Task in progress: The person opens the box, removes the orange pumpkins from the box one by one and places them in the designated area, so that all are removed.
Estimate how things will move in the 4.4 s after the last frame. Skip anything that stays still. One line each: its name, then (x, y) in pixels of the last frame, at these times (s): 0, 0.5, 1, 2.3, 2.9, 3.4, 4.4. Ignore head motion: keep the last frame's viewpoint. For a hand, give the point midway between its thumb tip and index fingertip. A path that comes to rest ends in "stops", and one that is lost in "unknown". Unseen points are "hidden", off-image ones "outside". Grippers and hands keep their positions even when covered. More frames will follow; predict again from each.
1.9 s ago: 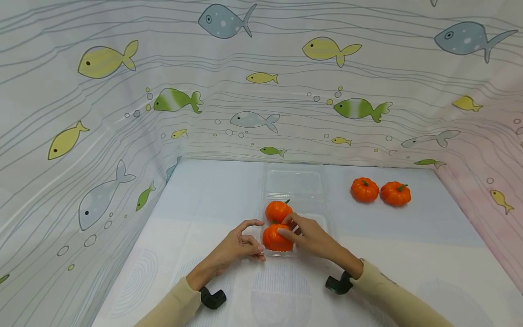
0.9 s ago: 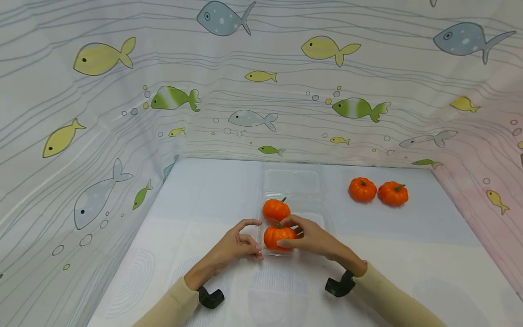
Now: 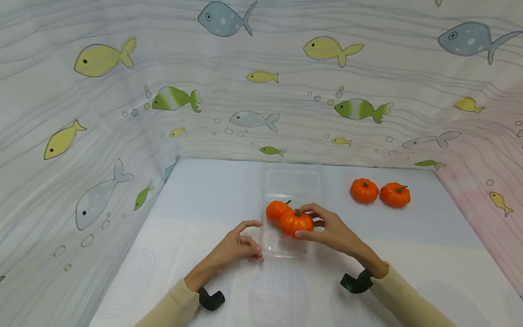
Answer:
small orange pumpkin: (296, 223) (302, 220) (315, 215) (348, 211) (362, 211) (370, 214) (371, 215)
right hand: (293, 225) (299, 221) (311, 216) (344, 211) (358, 213) (366, 214) (367, 217)

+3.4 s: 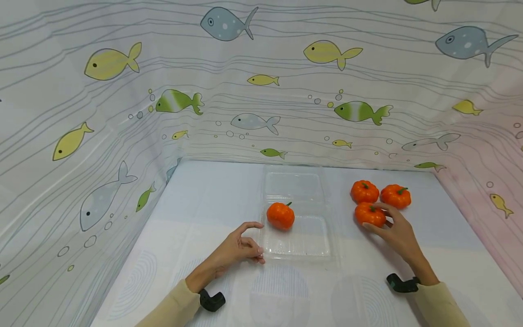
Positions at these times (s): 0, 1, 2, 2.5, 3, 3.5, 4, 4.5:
small orange pumpkin: (280, 216) (280, 216) (280, 216) (280, 216) (280, 216) (280, 216) (276, 225) (277, 229)
right hand: (366, 216) (367, 218) (346, 199) (317, 200) (296, 207) (284, 210) (273, 222) (269, 227)

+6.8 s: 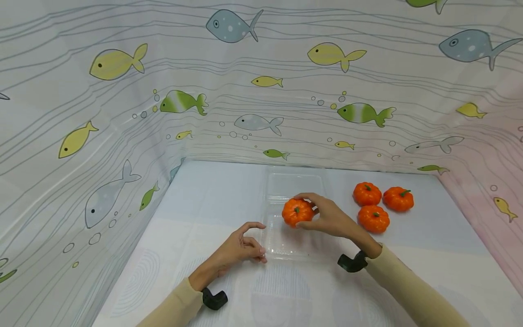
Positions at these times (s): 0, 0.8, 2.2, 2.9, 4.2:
small orange pumpkin: (297, 213) (315, 209) (358, 211) (387, 214) (411, 222)
right hand: (290, 213) (310, 210) (356, 210) (384, 212) (414, 220)

